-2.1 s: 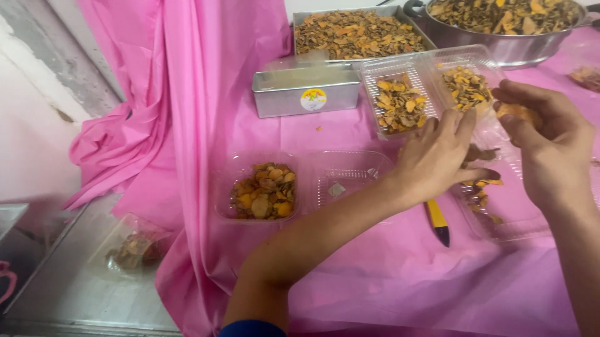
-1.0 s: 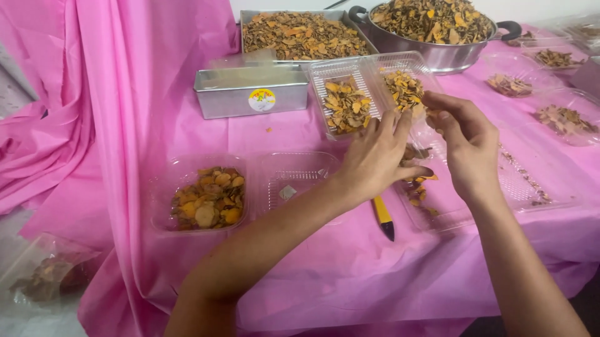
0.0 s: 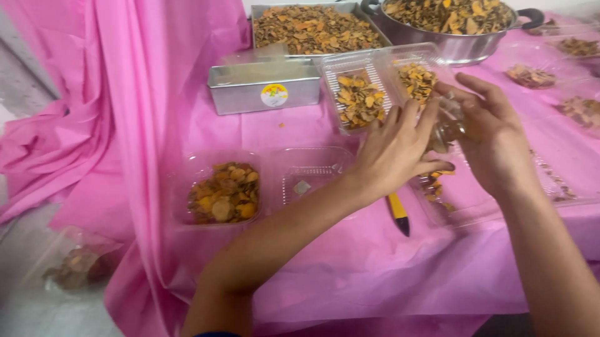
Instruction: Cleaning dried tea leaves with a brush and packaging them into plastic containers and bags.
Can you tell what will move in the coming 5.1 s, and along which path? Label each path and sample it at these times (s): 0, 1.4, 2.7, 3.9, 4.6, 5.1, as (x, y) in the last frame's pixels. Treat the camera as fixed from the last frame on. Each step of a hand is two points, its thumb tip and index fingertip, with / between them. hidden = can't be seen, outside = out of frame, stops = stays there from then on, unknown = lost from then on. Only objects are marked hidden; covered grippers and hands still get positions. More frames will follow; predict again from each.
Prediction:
small clear zip bag: (442, 129) (408, 70) (419, 129) (428, 120) (427, 132) (392, 104)
handful of dried orange slices: (432, 185) (417, 173) (473, 103) hidden hidden hidden
left hand: (453, 170)/(433, 96) (435, 100)/(390, 27) (433, 164)/(418, 101) (446, 162)/(428, 87) (450, 172)/(436, 90) (409, 133)/(391, 72)
right hand: (461, 106)/(455, 80) (436, 202)/(417, 165) (462, 112)/(463, 98) (497, 66)/(471, 86) (487, 94)/(438, 100) (414, 149)/(402, 136)

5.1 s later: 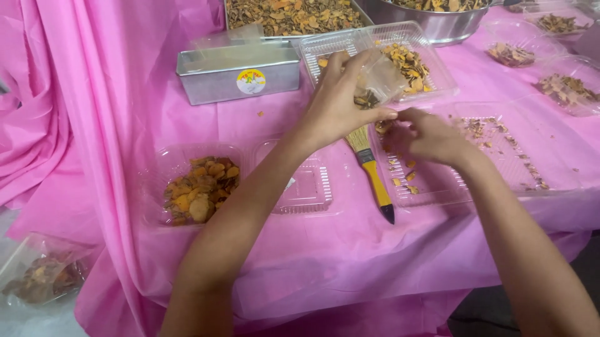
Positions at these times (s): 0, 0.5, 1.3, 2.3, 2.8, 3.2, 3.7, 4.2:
small clear zip bag: (377, 86) (387, 94) (396, 111) (388, 99) (395, 115) (402, 118) (397, 113) (402, 121)
pinch of dried orange bits: (383, 127) (382, 146) (413, 92) hidden hidden hidden hidden hidden
pinch of dried orange bits: hidden hidden hidden hidden (402, 176) (402, 176) (398, 178) (473, 76)
left hand: (394, 116)/(375, 51) (400, 131)/(395, 61) (408, 150)/(403, 71) (405, 141)/(380, 60) (410, 156)/(392, 67) (417, 163)/(399, 71) (414, 157)/(394, 66) (420, 166)/(403, 70)
right hand: (400, 134)/(387, 120) (384, 150)/(377, 150) (413, 98)/(420, 88) (410, 188)/(397, 174) (439, 134)/(436, 130) (439, 86)/(438, 85) (405, 187)/(391, 176) (454, 80)/(459, 79)

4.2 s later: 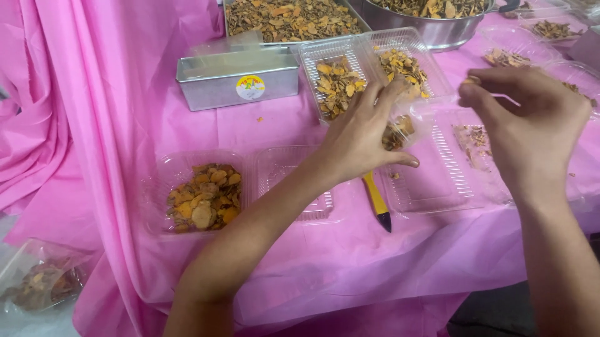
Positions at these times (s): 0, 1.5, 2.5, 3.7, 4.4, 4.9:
small clear zip bag: (402, 125) (420, 145) (412, 157) (405, 171) (406, 174) (420, 177)
left hand: (420, 170)/(402, 76) (427, 99)/(438, 90) (443, 128)/(438, 120) (431, 140)/(430, 136) (426, 143)/(431, 143) (434, 139)/(420, 139)
right hand: (452, 86)/(457, 85) (471, 113)/(490, 104) (440, 141)/(451, 139) (440, 160)/(440, 154) (436, 146)/(441, 155) (466, 153)/(460, 153)

